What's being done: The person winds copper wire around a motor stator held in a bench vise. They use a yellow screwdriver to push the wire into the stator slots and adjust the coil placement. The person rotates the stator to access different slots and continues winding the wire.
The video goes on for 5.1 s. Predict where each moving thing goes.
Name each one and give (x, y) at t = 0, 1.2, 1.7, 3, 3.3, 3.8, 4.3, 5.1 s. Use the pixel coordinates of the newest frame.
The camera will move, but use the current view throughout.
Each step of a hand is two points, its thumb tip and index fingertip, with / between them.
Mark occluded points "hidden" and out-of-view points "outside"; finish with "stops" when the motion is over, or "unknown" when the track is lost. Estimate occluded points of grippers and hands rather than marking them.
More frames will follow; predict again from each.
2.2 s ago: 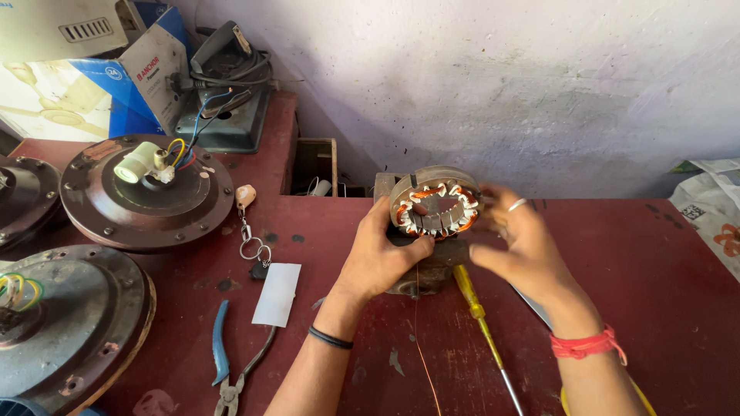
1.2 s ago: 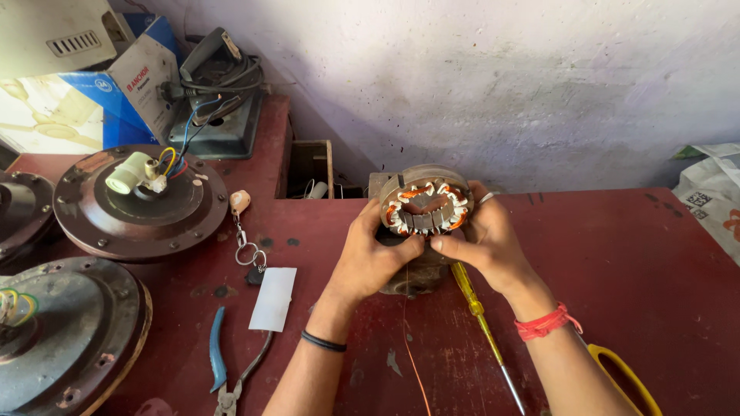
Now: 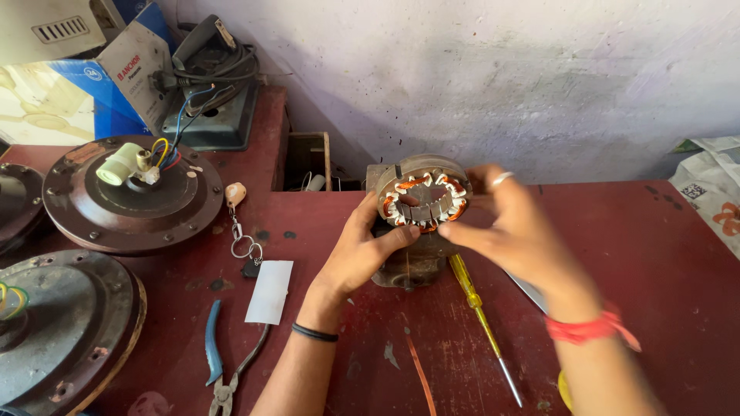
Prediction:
copper wire: (413, 350) (452, 345) (441, 311) (431, 302) (432, 305) (471, 302) (426, 321) (413, 322)
left hand: (419, 232)/(416, 198) (421, 236)/(418, 201) (425, 239)/(419, 196) (426, 236)/(419, 198) (429, 233)/(420, 196) (433, 232)/(419, 200) (418, 235)/(418, 194) (402, 230)/(414, 202)
right hand: (446, 230)/(456, 186) (448, 316)/(443, 308) (445, 236)/(428, 204) (437, 217)/(432, 197) (420, 221)/(418, 203) (467, 228)/(467, 214) (426, 225)/(423, 214) (418, 256)/(418, 245)

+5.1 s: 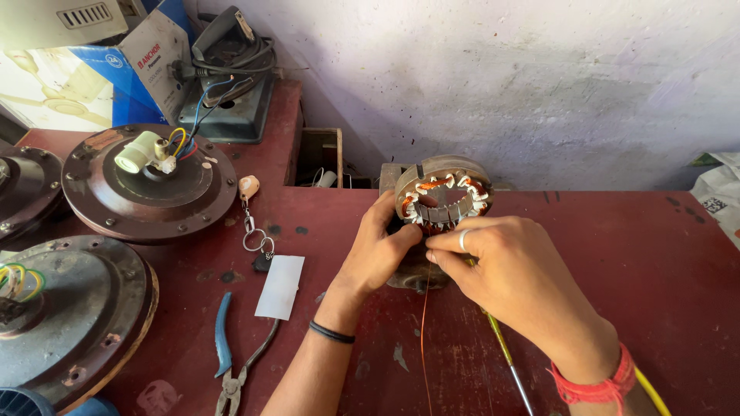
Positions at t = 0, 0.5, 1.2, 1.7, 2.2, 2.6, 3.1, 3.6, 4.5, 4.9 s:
copper wire: (423, 324) (427, 326) (419, 327) (417, 332) (417, 332) (417, 332) (426, 324) (419, 332) (423, 409) (423, 409)
left hand: (415, 230)/(427, 203) (426, 235)/(431, 203) (434, 241)/(431, 206) (436, 252)/(432, 206) (434, 269)/(421, 192) (431, 270)/(420, 185) (437, 237)/(429, 196) (431, 230)/(428, 203) (424, 234)/(420, 201) (412, 235)/(411, 207)
right hand: (431, 257)/(431, 246) (433, 259)/(435, 252) (433, 271)/(431, 261) (486, 247)/(488, 232) (433, 240)/(446, 182) (440, 239)/(433, 198) (440, 234)/(437, 201) (452, 232)/(438, 207) (450, 238)/(434, 210) (438, 236)/(430, 216)

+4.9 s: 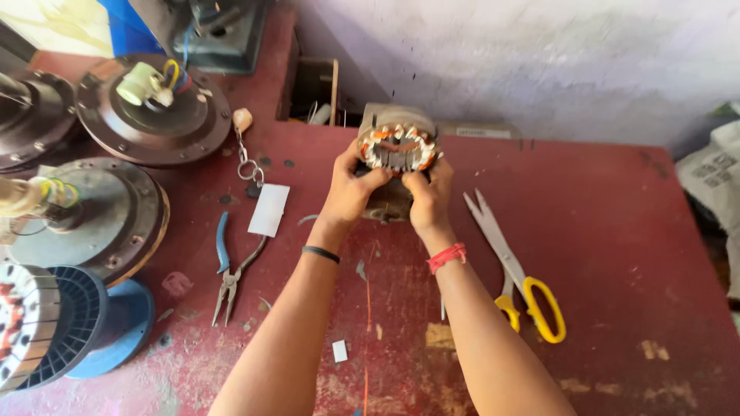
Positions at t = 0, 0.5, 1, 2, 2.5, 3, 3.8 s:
yellow screwdriver: (442, 310) (442, 310) (442, 310) (461, 245) (469, 209) (446, 248) (456, 239)
left hand: (387, 172)/(389, 147) (388, 174)/(390, 152) (398, 177)/(397, 164) (396, 177)/(394, 160) stops
right hand: (410, 175)/(405, 157) (410, 176)/(404, 162) (451, 218)/(459, 193) (413, 198)/(420, 194) (417, 179)/(424, 182) (407, 194)/(413, 196) (412, 185)/(419, 191)

